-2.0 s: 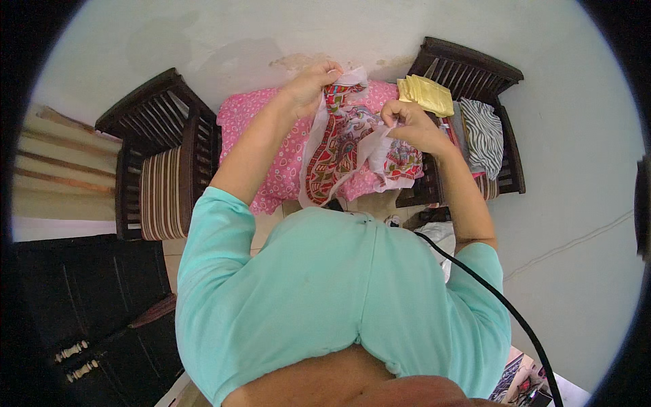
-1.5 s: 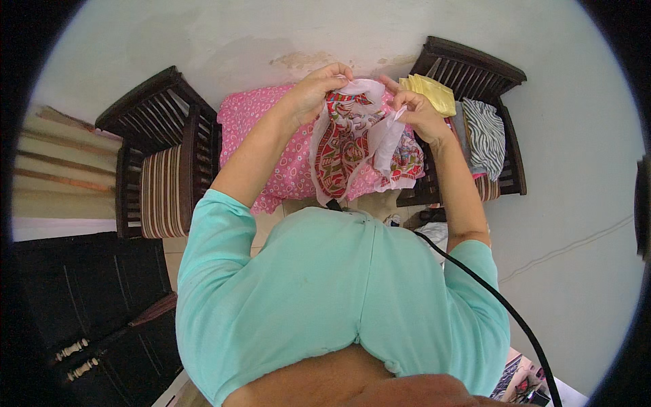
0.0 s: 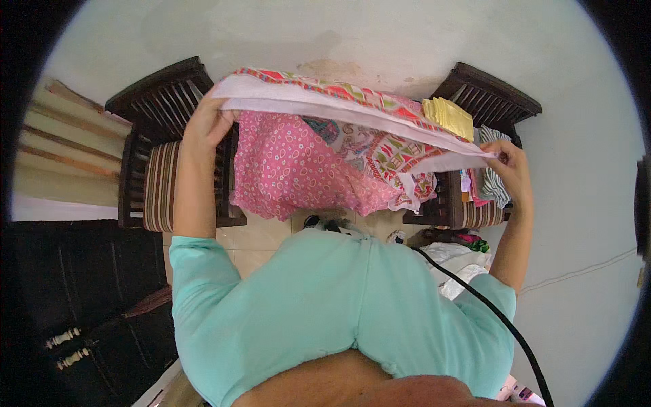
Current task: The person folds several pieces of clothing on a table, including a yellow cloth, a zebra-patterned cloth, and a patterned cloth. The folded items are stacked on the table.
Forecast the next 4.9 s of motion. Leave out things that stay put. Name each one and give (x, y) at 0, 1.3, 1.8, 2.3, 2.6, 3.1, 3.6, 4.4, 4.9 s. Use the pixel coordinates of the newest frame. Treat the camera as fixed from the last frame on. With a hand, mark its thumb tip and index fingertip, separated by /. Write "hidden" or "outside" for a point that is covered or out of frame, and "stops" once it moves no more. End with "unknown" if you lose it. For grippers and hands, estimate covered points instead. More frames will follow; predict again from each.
pink paisley patterned scarf: (376, 134) (439, 221) (395, 127) (437, 100) (383, 183) (367, 224) (360, 223) (340, 134) (342, 133)

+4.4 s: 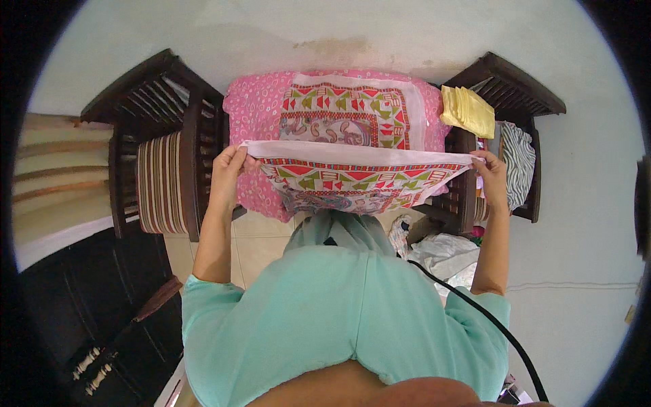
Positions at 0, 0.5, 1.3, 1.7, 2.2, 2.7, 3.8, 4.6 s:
pink paisley patterned scarf: (351, 153) (351, 133) (352, 141) (352, 144) (351, 145) (349, 143) (367, 105) (357, 77)
left hand: (243, 146)/(250, 154) (270, 82)/(275, 87) (287, 107)/(277, 103) (291, 168)/(280, 170) (278, 163)/(276, 169) (284, 158)/(278, 161) (262, 119)/(270, 115) (260, 105)/(263, 100)
right hand: (476, 160)/(472, 155) (446, 89)/(443, 88) (421, 96)/(424, 89) (419, 148)/(420, 150) (421, 145)/(422, 147) (413, 147)/(413, 147) (479, 108)/(470, 102) (469, 98)/(463, 91)

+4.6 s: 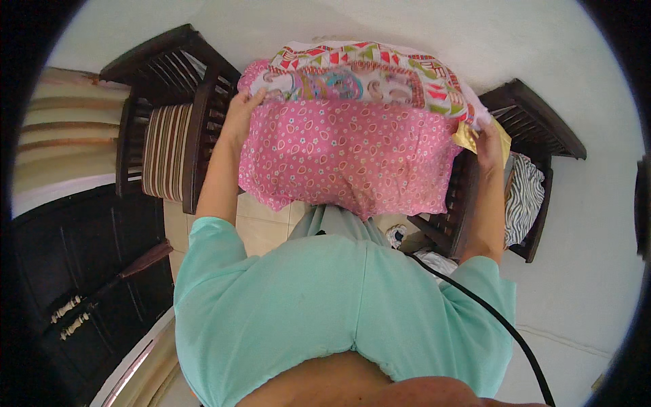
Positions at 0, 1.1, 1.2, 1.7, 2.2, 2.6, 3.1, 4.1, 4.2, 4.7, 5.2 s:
pink paisley patterned scarf: (364, 77) (352, 145) (352, 145) (355, 142) (352, 145) (354, 146) (352, 145) (347, 148) (349, 143) (350, 140) (372, 141)
left hand: (263, 90)/(268, 86) (282, 167)/(285, 167) (283, 165)/(285, 166) (276, 158)/(277, 158) (340, 157)/(335, 134) (335, 136)/(332, 115) (294, 116)/(277, 102) (280, 166)/(275, 169) (282, 167)/(278, 168) (301, 163)/(301, 161) (367, 174)/(362, 170)
right hand: (482, 120)/(477, 111) (430, 176)/(431, 178) (429, 175)/(430, 178) (437, 173)/(436, 169) (363, 157)/(365, 140) (397, 133)/(404, 118) (418, 133)/(430, 127) (360, 140)/(370, 124) (334, 142)/(341, 122) (325, 129)/(329, 112) (391, 131)/(372, 124)

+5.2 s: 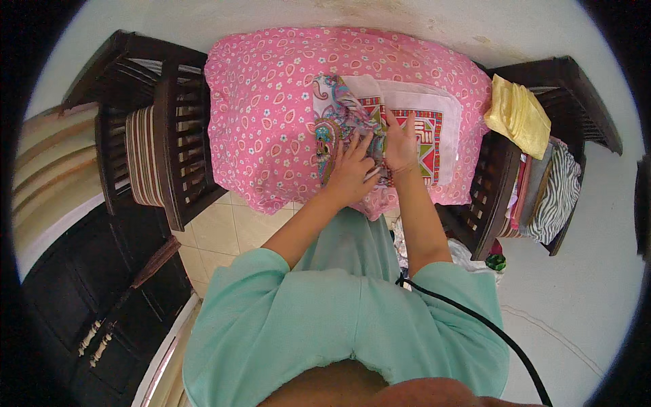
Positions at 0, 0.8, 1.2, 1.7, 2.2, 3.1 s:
pink paisley patterned scarf: (381, 130) (385, 132) (386, 133) (384, 135) (399, 135) (409, 140)
left hand: (376, 176)/(369, 169) (372, 194)/(376, 163) (371, 203)/(378, 173) (329, 150)/(308, 135) (361, 150)/(338, 125) (376, 126)/(362, 115)
right hand: (408, 116)/(381, 104) (359, 88)/(355, 68) (367, 116)/(364, 93) (389, 118)/(395, 113) (432, 123)/(433, 118) (452, 151)/(454, 147)

